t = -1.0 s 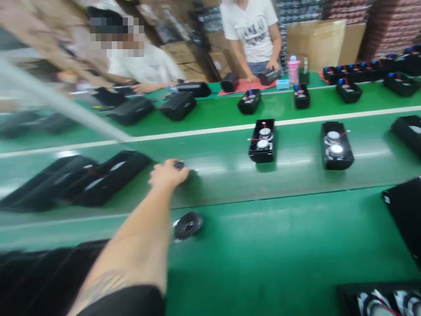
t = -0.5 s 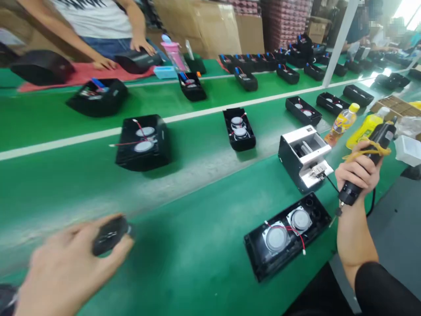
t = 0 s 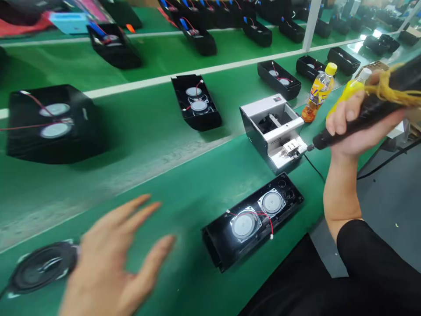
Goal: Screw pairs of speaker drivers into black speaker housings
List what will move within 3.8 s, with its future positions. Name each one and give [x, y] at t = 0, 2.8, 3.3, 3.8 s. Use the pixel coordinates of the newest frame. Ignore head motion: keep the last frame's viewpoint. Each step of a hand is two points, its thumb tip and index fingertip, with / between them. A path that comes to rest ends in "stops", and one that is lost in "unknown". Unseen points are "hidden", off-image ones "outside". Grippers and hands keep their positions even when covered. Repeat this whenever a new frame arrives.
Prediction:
black electric screwdriver with yellow cord: [372, 107] hidden [305, 192] [347, 131]
left hand: [186, 242]/[185, 203] [263, 228]/[266, 199] [262, 227]/[266, 199] [246, 206]/[255, 203]

